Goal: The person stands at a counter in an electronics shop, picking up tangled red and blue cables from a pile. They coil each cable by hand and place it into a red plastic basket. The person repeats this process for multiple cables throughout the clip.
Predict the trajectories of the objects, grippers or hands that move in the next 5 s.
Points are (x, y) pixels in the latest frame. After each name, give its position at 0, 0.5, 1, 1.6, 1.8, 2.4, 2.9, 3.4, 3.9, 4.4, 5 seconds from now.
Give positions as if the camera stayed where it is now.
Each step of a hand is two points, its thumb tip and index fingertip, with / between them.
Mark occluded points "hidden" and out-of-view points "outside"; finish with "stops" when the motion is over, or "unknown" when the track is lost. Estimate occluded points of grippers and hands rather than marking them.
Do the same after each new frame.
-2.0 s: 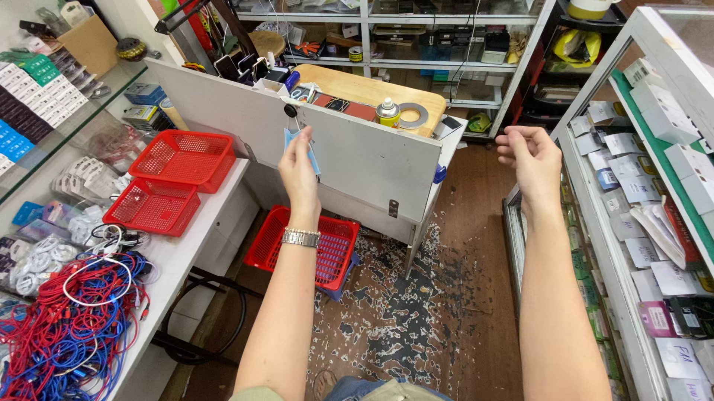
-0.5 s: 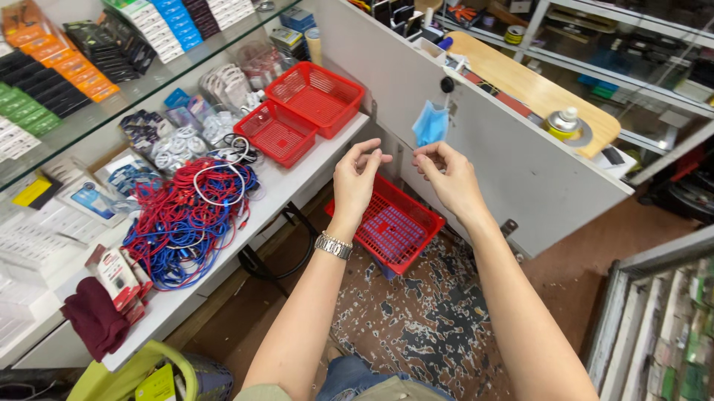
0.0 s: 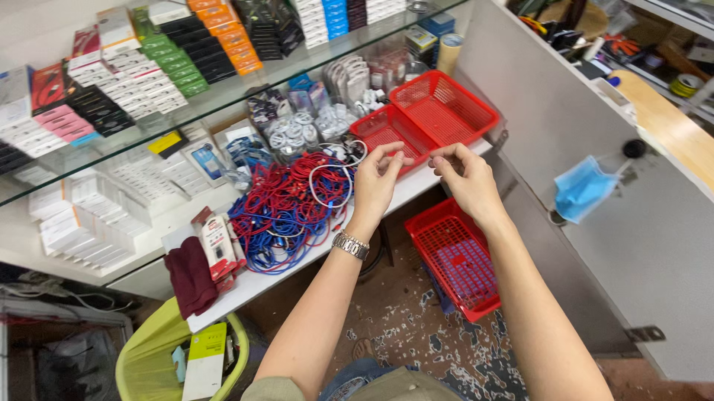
red charging cable: hidden hidden hidden (277, 164) (292, 147) (288, 132) (270, 156) (285, 123) (300, 121) (269, 128) (291, 130)
left hand: (400, 153)/(403, 146) (292, 129)/(292, 122) (266, 160)/(257, 159) (276, 167)/(278, 166) (265, 156)/(271, 158) (278, 130)/(283, 131) (257, 153)/(257, 151) (261, 166)/(258, 164) (297, 118)/(296, 115) (252, 120)/(262, 114) (288, 143)/(282, 154)
right hand: (438, 160)/(435, 158) (338, 133)/(337, 131) (298, 152)/(289, 144) (289, 152)/(281, 147) (306, 120)/(298, 119) (305, 124)/(296, 99) (283, 117)/(285, 122) (291, 88)/(296, 97) (299, 119)/(295, 121) (295, 117)/(294, 128) (282, 94)/(282, 103)

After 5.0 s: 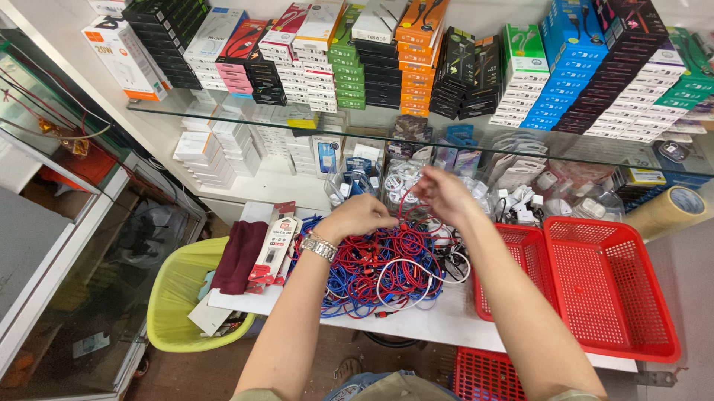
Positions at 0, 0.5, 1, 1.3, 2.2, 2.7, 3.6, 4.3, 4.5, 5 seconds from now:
red charging cable: (406, 209) (412, 199) (409, 170) (398, 169) (441, 159) (411, 144) (428, 178) (390, 130) (401, 190) (406, 145)
left hand: (393, 222)/(381, 226) (375, 165)/(404, 204) (336, 131)/(351, 141) (301, 116)/(319, 114) (429, 160)/(423, 179) (420, 137)/(431, 150) (443, 195)/(432, 190) (402, 142)/(403, 116) (409, 203)/(391, 204) (393, 122)/(407, 109)
right hand: (423, 168)/(417, 175) (425, 176)/(426, 186) (494, 187)/(482, 195) (516, 198)/(516, 213) (488, 173)/(479, 181) (393, 228)/(387, 236) (453, 191)/(448, 194) (448, 215)/(441, 220) (505, 175)/(493, 176) (443, 219)/(442, 213)

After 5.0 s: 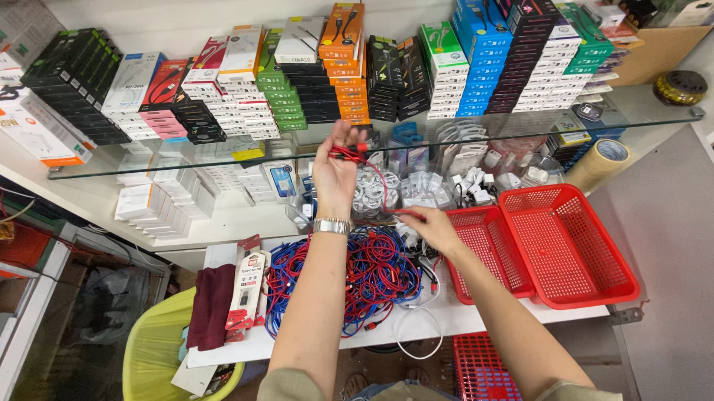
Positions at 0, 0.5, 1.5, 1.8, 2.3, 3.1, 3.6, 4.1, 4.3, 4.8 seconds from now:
red charging cable: (351, 156) (404, 216) (392, 201) (363, 188) (370, 205) (415, 218) (476, 213) (530, 215) (554, 220) (555, 222)
left hand: (334, 137)/(344, 123) (405, 224)/(391, 242) (380, 176)/(395, 182) (383, 183)/(388, 178) (366, 186)/(379, 190) (427, 192)/(427, 226) (476, 200)/(475, 208) (531, 211)/(522, 203) (545, 221)/(533, 206) (548, 236)/(546, 217)
right hand: (403, 219)/(401, 213) (447, 188)/(443, 190) (405, 215)/(399, 213) (387, 223)/(386, 214) (388, 224)/(392, 220) (410, 222)/(415, 198) (482, 212)/(480, 211) (539, 224)/(535, 219) (564, 227)/(562, 223) (559, 232)/(571, 229)

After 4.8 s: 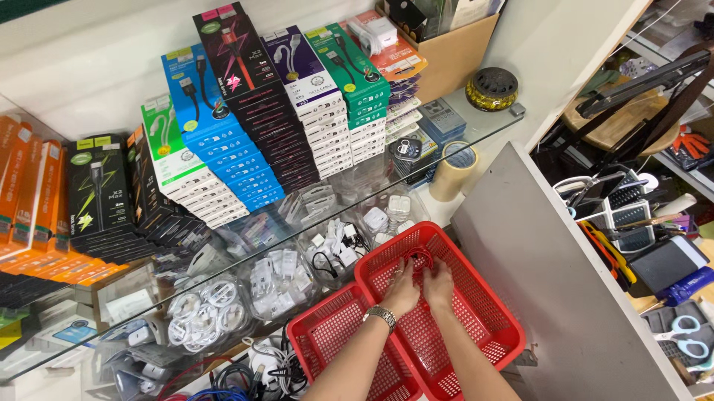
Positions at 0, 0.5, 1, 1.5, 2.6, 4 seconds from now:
red charging cable: (419, 262) (405, 265) stops
left hand: (415, 287)/(408, 260) (314, 302)/(319, 293) outside/(142, 398) outside outside outside
right hand: (427, 268)/(438, 258) (327, 290)/(324, 281) outside outside outside outside

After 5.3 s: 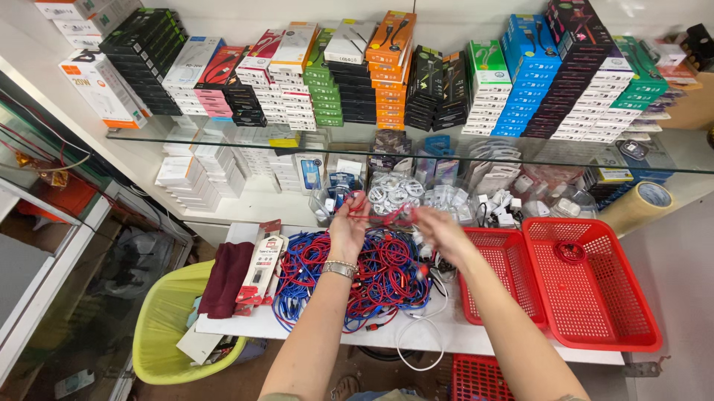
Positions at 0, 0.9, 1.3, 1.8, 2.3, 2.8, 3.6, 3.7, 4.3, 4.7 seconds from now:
red charging cable: (374, 214) (344, 205) (371, 204) (359, 200) (380, 199) (391, 202) (361, 214) (372, 215) (389, 196) (388, 190)
left hand: (345, 203)/(351, 200) (327, 197)/(334, 193) (353, 192)/(370, 193) (347, 191)/(361, 185) (339, 192)/(352, 191) (383, 204)/(393, 205) (358, 180)/(364, 207) (367, 177)/(374, 202) (366, 189)/(369, 186) (372, 180)/(374, 182)
right hand: (421, 214)/(415, 218) (440, 280)/(438, 293) (385, 223)/(376, 228) (394, 228)/(390, 209) (443, 205)/(435, 214) (423, 228)/(421, 240) (418, 236)/(420, 207) (392, 232)/(393, 205) (403, 189)/(399, 197) (435, 223)/(437, 198)

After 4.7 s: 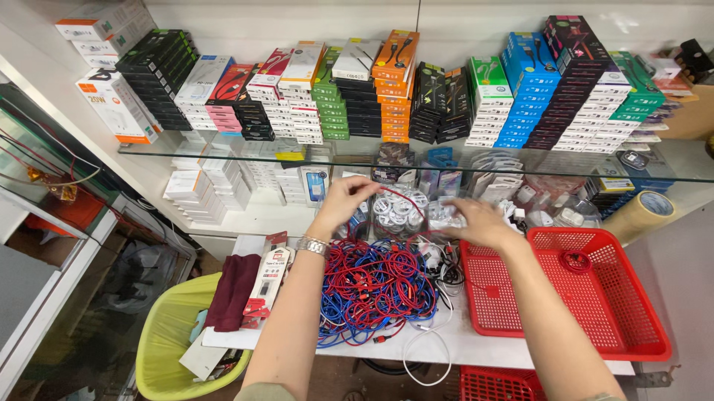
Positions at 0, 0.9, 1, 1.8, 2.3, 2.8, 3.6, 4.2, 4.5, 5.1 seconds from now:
red charging cable: (393, 198) (387, 171) (385, 183) (392, 195) (401, 234) (406, 213) (377, 220) (337, 198) (367, 203) (431, 217)
left hand: (377, 188)/(378, 190) (364, 172)/(380, 176) (380, 162)/(393, 166) (379, 165)/(403, 156) (403, 233)/(398, 247) (400, 230)/(401, 238) (378, 195)/(375, 199) (337, 170)/(337, 183) (367, 190)/(356, 199) (434, 196)/(434, 213)
right hand: (439, 230)/(441, 205) (427, 196)/(422, 196) (383, 236)/(378, 244) (395, 232)/(382, 245) (421, 234)/(421, 237) (421, 211)/(418, 223) (441, 219)/(435, 230) (461, 236)/(450, 246) (414, 253)/(408, 228) (433, 219)/(427, 222)

